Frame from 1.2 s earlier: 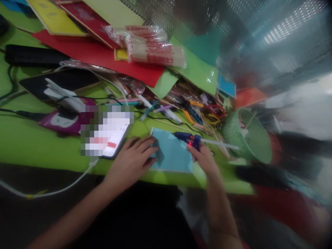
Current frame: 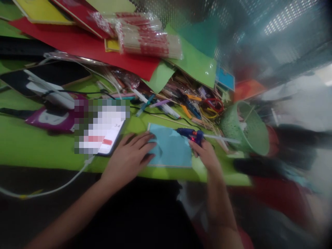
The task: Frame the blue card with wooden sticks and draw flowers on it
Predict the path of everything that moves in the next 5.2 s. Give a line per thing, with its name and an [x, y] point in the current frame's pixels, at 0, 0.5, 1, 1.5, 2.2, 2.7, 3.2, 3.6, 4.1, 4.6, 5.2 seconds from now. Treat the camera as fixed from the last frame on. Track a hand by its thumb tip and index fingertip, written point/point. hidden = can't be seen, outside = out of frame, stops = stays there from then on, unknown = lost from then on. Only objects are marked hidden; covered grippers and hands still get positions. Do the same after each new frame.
dark blue hot glue gun: [193, 135] [193, 135] [196, 136] [198, 136] [197, 136] [199, 137] [200, 137] [200, 137] [198, 137] [198, 137] [207, 138]
right hand: [189, 140]/[191, 145] [189, 140]/[192, 146] [192, 140]/[195, 148] [193, 142]/[196, 148] [194, 142]/[196, 149] [195, 142]/[197, 149] [196, 143]/[198, 150] [196, 142]/[197, 148] [194, 142]/[196, 149] [193, 142]/[196, 149] [202, 142]/[199, 147]

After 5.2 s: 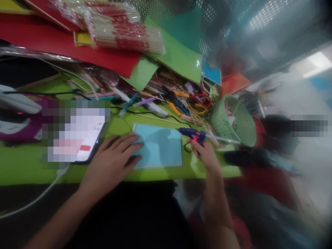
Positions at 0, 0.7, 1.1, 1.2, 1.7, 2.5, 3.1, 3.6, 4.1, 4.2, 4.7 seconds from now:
dark blue hot glue gun: [196, 135] [191, 136] [197, 136] [198, 136] [195, 136] [199, 137] [196, 137] [193, 137] [201, 137] [199, 137] [205, 137]
right hand: [191, 140]/[188, 144] [187, 141]/[190, 148] [192, 141]/[196, 150] [193, 141]/[197, 150] [190, 141]/[194, 150] [194, 141]/[197, 151] [191, 141]/[195, 151] [189, 141]/[192, 149] [196, 141]/[196, 149] [194, 141]/[195, 150] [199, 141]/[198, 148]

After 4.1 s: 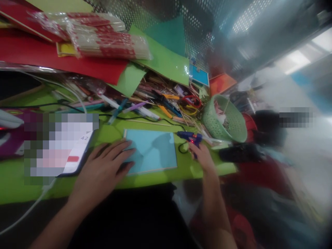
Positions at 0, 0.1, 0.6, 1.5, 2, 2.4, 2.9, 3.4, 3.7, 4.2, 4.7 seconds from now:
dark blue hot glue gun: [193, 138] [191, 138] [196, 137] [190, 139] [213, 145] [209, 147] [207, 146] stops
thin wooden stick: [151, 123] [151, 123] [151, 123] [151, 123] [151, 123] [151, 123] [151, 123] [151, 123] [146, 124] [146, 130] [145, 132]
left hand: [131, 162]/[134, 152] [131, 162]/[134, 152] [130, 162]/[134, 152] [131, 161]/[134, 152] [130, 163]/[133, 153] [130, 163]/[133, 153] [130, 161]/[133, 150] [127, 157]/[132, 143] [128, 154]/[131, 142] [127, 144]/[129, 138] [126, 144]/[129, 138]
right hand: [188, 142]/[190, 150] [187, 142]/[189, 150] [191, 142]/[191, 148] [186, 143]/[189, 152] [216, 144]/[205, 146] [212, 143]/[206, 151] [187, 132]/[184, 132] [163, 123]/[161, 125] [164, 123]/[163, 126] [167, 132]/[162, 133] [165, 134]/[160, 134]

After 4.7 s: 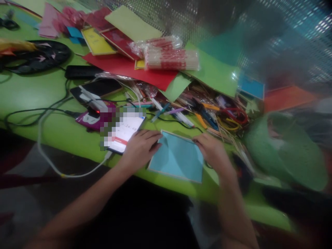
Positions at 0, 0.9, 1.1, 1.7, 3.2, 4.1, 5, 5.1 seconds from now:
left hand: [161, 142]/[164, 137] [161, 144]/[165, 132] [162, 144]/[165, 132] [162, 144]/[165, 132] [161, 144]/[164, 132] [157, 138]/[161, 131] [159, 143]/[160, 143] [159, 143]/[160, 143]
right hand: [197, 142]/[192, 141] [196, 140]/[191, 140] [196, 139]/[190, 139] [214, 144]/[206, 141] [205, 150]/[196, 142] [203, 146]/[199, 140] [167, 139]/[163, 131] [167, 139]/[163, 131]

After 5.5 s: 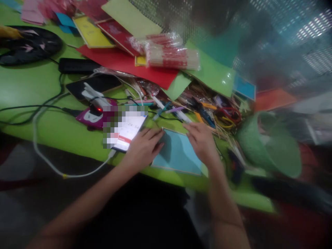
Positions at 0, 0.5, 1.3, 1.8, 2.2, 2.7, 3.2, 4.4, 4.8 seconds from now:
right hand: [187, 133]/[181, 125] [204, 146]/[199, 139] [208, 145]/[204, 136] [201, 148]/[197, 139] [200, 148]/[197, 139] [201, 147]/[197, 139] [204, 146]/[200, 139] [207, 146]/[205, 137] [202, 148]/[198, 138]

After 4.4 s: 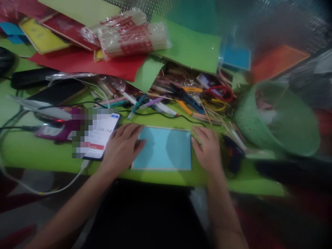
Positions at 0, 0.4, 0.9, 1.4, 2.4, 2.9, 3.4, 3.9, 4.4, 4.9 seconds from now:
left hand: [144, 139]/[143, 126] [145, 140]/[146, 126] [143, 139]/[144, 121] [144, 136]/[145, 122] [138, 133]/[141, 120] [141, 135]/[142, 125] [139, 135]/[142, 124] [141, 137]/[144, 128] [135, 133]/[139, 125] [139, 135]/[144, 129]
right hand: [194, 137]/[191, 127] [189, 140]/[184, 129] [188, 140]/[184, 130] [188, 140]/[184, 130] [189, 140]/[187, 130] [191, 139]/[188, 129] [190, 140]/[187, 130] [189, 140]/[187, 130] [189, 140]/[188, 129] [187, 140]/[185, 129]

